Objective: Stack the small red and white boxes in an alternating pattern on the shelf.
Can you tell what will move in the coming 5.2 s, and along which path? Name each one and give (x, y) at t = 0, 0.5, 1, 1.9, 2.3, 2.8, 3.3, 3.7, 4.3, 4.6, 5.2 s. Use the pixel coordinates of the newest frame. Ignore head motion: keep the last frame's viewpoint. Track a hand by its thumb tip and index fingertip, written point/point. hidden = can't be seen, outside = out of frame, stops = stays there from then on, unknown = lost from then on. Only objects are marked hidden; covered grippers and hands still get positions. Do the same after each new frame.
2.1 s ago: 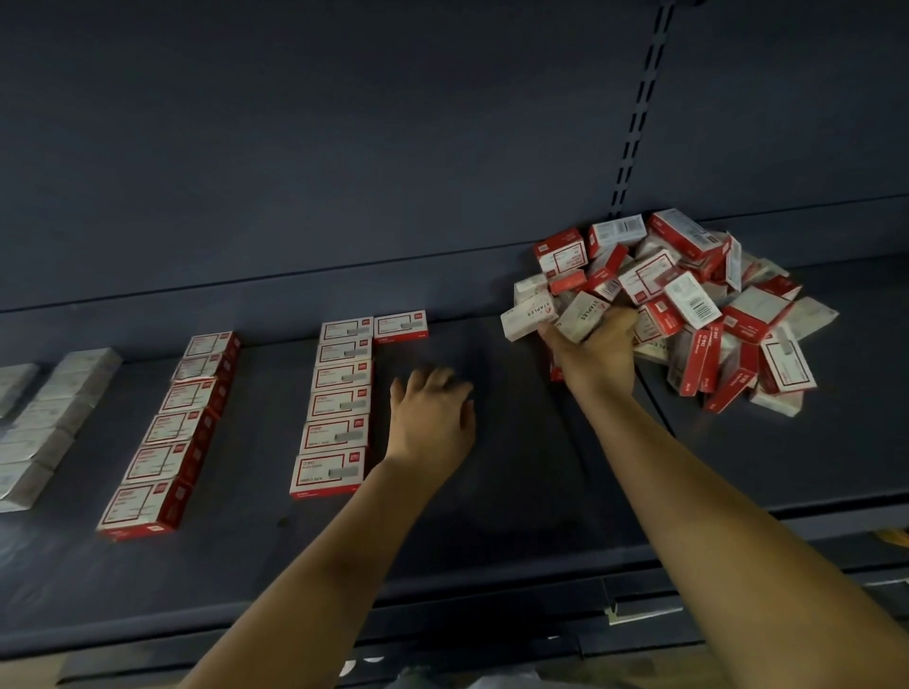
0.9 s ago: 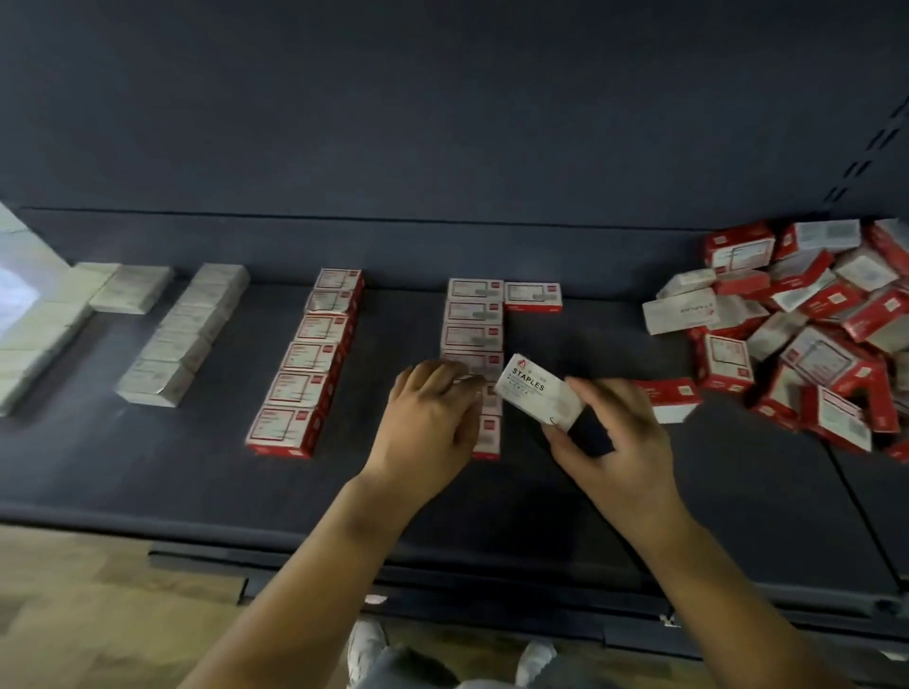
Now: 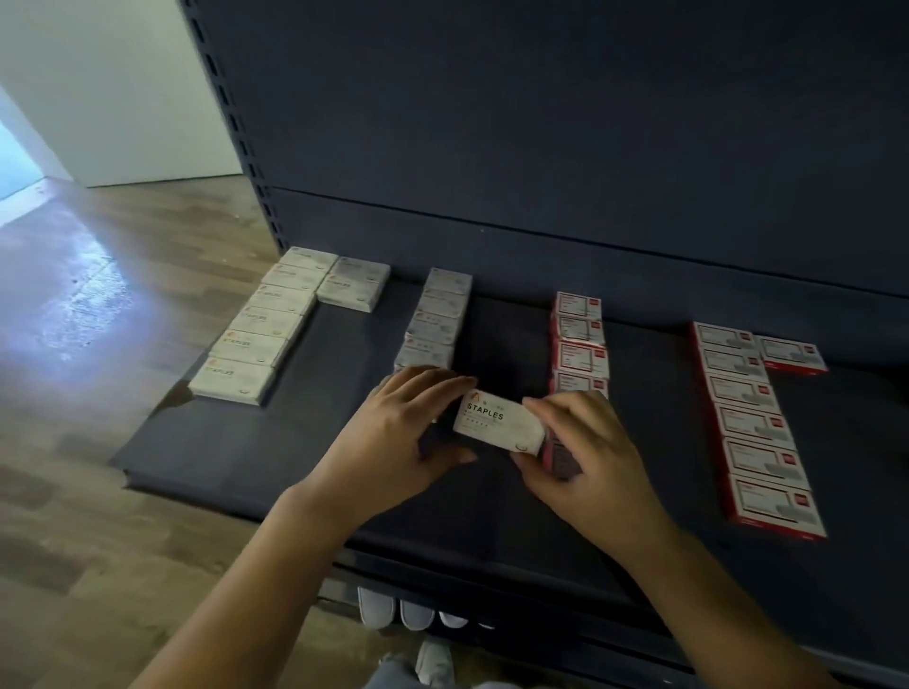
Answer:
white staples box: (500, 422) (397, 402) (347, 342) (336, 310) stops
red and white paper clip box: outside outside outside outside outside outside outside outside outside outside (798, 509)
left hand: (476, 448)/(475, 379) (373, 417)/(369, 369) (321, 343)/(319, 312) (356, 349)/(359, 331) (530, 384)/(525, 366) (799, 447)/(775, 430) outside/(884, 484) outside outside outside (813, 543)/(830, 482)
right hand: (516, 443)/(527, 396) (411, 416)/(416, 370) (407, 402)/(402, 368) (476, 398)/(473, 377) (623, 425)/(612, 400) outside/(902, 461) outside outside outside outside (867, 552)/(865, 477)

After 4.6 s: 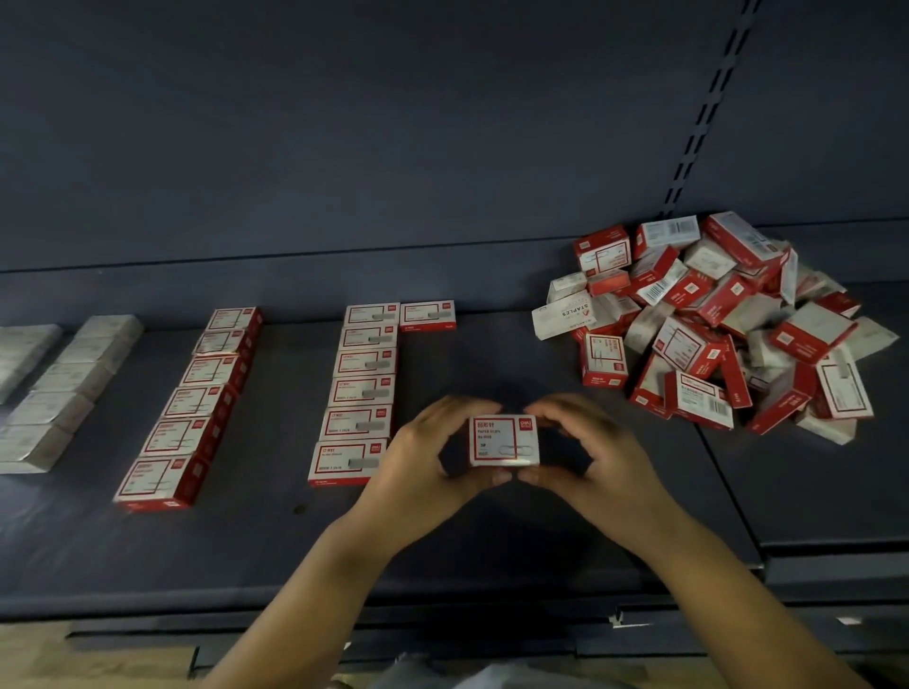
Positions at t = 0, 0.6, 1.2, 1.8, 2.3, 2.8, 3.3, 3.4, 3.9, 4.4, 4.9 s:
red and white paper clip box: (504, 440) (338, 460) (266, 399) (290, 323) (276, 321) stops
red and white staples box: (699, 401) (699, 401) (699, 401) (699, 401) (699, 401) (699, 401) (699, 400) (698, 399) (698, 398) (664, 412) (647, 400)
left hand: (511, 472)/(508, 405) (342, 487)/(339, 429) (204, 451)/(195, 370) (171, 437)/(199, 400) (173, 440)/(200, 413) (308, 427)/(325, 405) (500, 431)/(507, 407) (529, 426)/(537, 398) (590, 431)/(595, 399) (578, 426)/(581, 398) (571, 411)/(591, 390)
right hand: (514, 474)/(513, 415) (407, 480)/(392, 414) (264, 432)/(273, 378) (281, 331)/(293, 312) (281, 333)/(282, 309) (397, 414)/(387, 379) (632, 395)/(617, 362) (672, 400)/(650, 356) (688, 426)/(688, 361) (637, 436)/(645, 383) (623, 423)/(635, 364)

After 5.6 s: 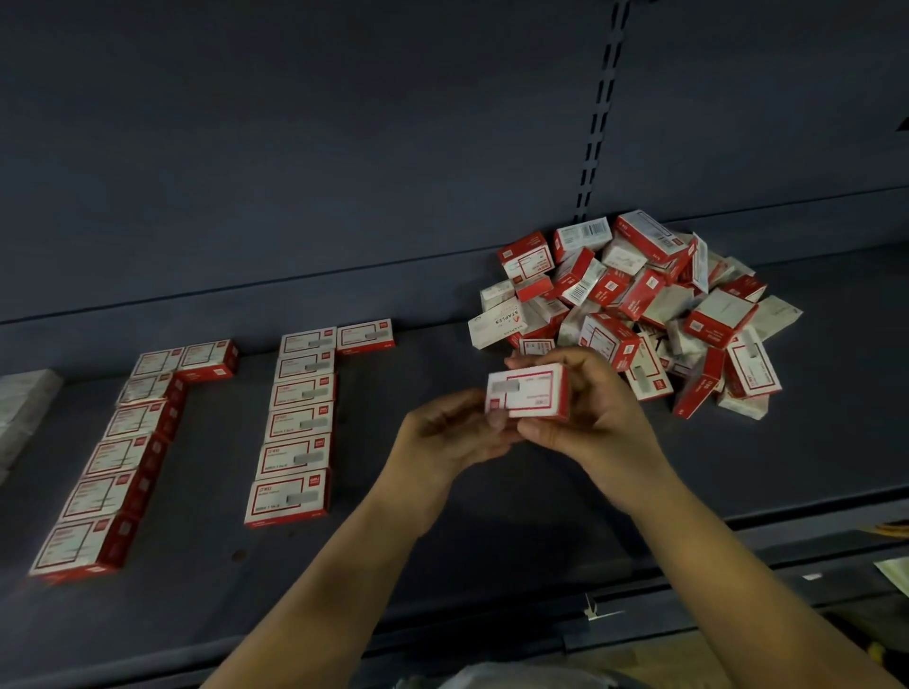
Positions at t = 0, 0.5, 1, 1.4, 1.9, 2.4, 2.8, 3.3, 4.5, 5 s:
red and white staples box: (527, 392) (447, 426) (315, 488) (374, 373) (362, 359) stops
red and white paper clip box: (606, 340) (606, 340) (606, 340) (606, 340) (606, 340) (606, 340) (607, 340) (571, 372) (425, 438) (264, 441)
left hand: (507, 414)/(515, 392) (426, 408)/(433, 387) (334, 451)/(333, 402) (264, 393)/(270, 368) (276, 381)/(281, 370) (349, 416)/(349, 390) (477, 427)/(478, 394) (478, 424)/(487, 398) (394, 436)/(399, 383) (273, 473)/(268, 402)
right hand: (516, 428)/(529, 367) (495, 464)/(477, 423) (346, 514)/(322, 450) (388, 385)/(401, 347) (369, 363)/(400, 327) (473, 418)/(466, 394) (616, 361)/(619, 323) (577, 381)/(578, 354) (444, 471)/(424, 400) (264, 477)/(261, 406)

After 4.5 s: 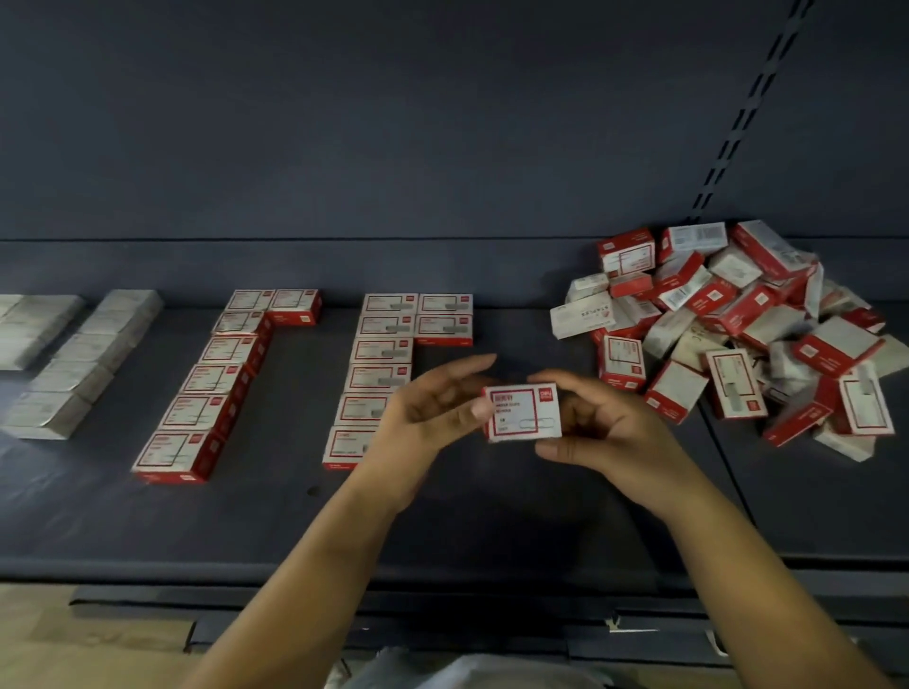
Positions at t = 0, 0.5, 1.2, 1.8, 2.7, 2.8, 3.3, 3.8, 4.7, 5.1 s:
red and white paper clip box: (523, 412) (371, 389) (297, 336) (293, 333) (287, 327) stops
red and white staples box: (801, 412) (801, 412) (801, 412) (801, 412) (800, 411) (802, 403) (783, 409) (752, 439) (649, 417) (563, 412)
left hand: (505, 403)/(502, 354) (367, 419)/(368, 352) (289, 342)/(289, 317) (304, 345)/(314, 309) (623, 461)/(623, 421) (642, 473)/(644, 428) (705, 467)/(714, 416) (751, 485)/(744, 397) (672, 465)/(639, 411) (548, 457)/(542, 427)
right hand: (533, 449)/(524, 376) (364, 421)/(365, 354) (330, 380)/(329, 332) (402, 399)/(404, 357) (806, 425)/(817, 379) (800, 424)/(835, 371) (782, 438)/(822, 381) (840, 481)/(847, 385) (709, 433)/(699, 406) (581, 408)/(585, 409)

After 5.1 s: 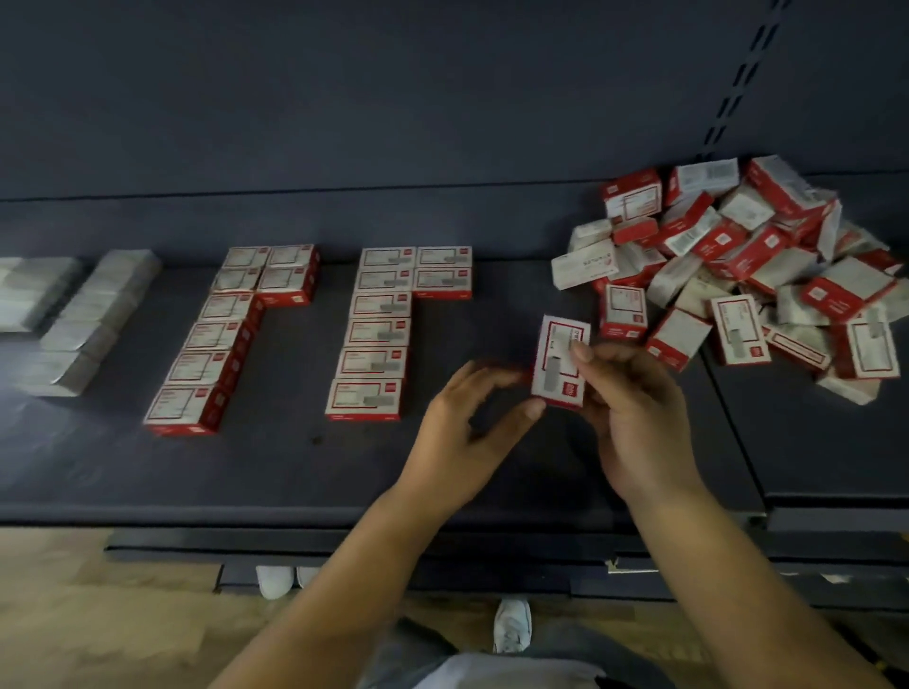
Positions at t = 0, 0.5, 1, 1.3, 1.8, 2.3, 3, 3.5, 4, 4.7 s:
red and white staples box: (561, 361) (340, 399) (362, 357) (434, 324) (449, 310) stops
red and white paper clip box: (677, 338) (677, 338) (677, 338) (677, 338) (677, 338) (677, 338) (669, 340) (657, 359) (617, 342) (593, 341)
left hand: (543, 402)/(539, 375) (357, 415)/(356, 343) (375, 389)/(363, 343) (371, 332)/(365, 301) (368, 331)/(361, 293) (370, 334)/(367, 295) (514, 365)/(515, 326) (592, 379)/(588, 337) (598, 357)/(599, 319) (576, 366)/(569, 298)
right hand: (578, 355)/(583, 356) (371, 355)/(364, 367) (383, 387)/(391, 322) (443, 343)/(459, 312) (454, 320)/(472, 291) (465, 336)/(465, 301) (654, 360)/(677, 302) (632, 395)/(667, 327) (600, 378)/(639, 305) (633, 378)/(611, 315)

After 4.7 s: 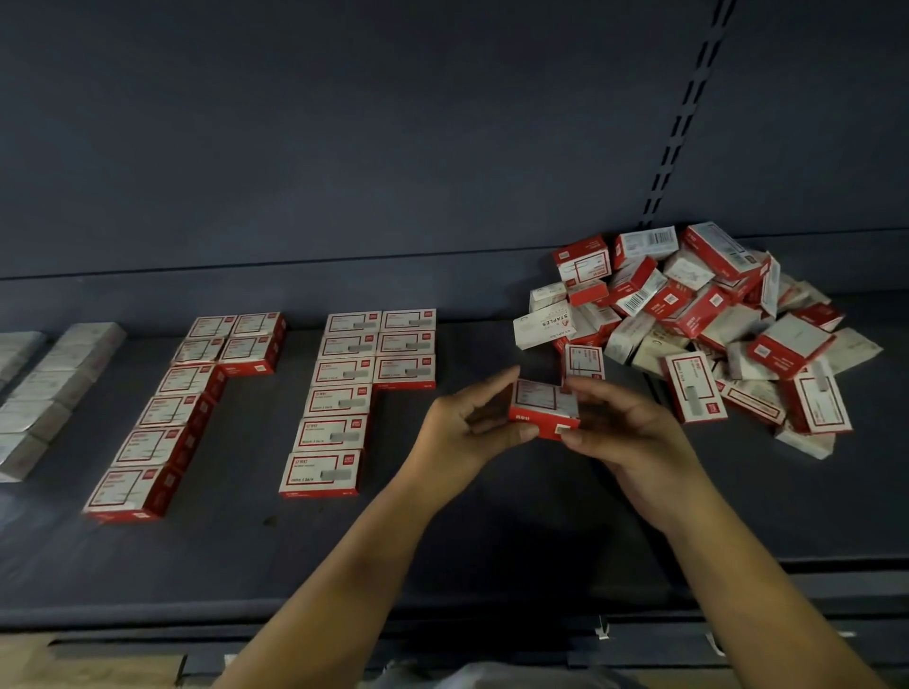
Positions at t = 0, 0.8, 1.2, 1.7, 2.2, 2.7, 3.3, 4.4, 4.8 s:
red and white paper clip box: (544, 408) (482, 433) (313, 407) (237, 398) (243, 378) stops
red and white paper clip box: (584, 362) (584, 362) (584, 362) (584, 362) (584, 362) (584, 362) (584, 362) (536, 411) (416, 417)
left hand: (531, 432)/(521, 364) (476, 461)/(466, 392) (311, 431)/(308, 374) (220, 407)/(240, 367) (218, 391)/(240, 342) (349, 422)/(360, 359) (485, 450)/(485, 400) (446, 449)/(450, 422) (330, 454)/(341, 418)
right hand: (576, 451)/(562, 379) (492, 465)/(485, 406) (372, 452)/(367, 385) (281, 439)/(293, 401) (271, 436)/(296, 405) (425, 464)/(418, 423) (590, 425)/(597, 391) (534, 442)/(548, 399) (416, 449)/(426, 399)

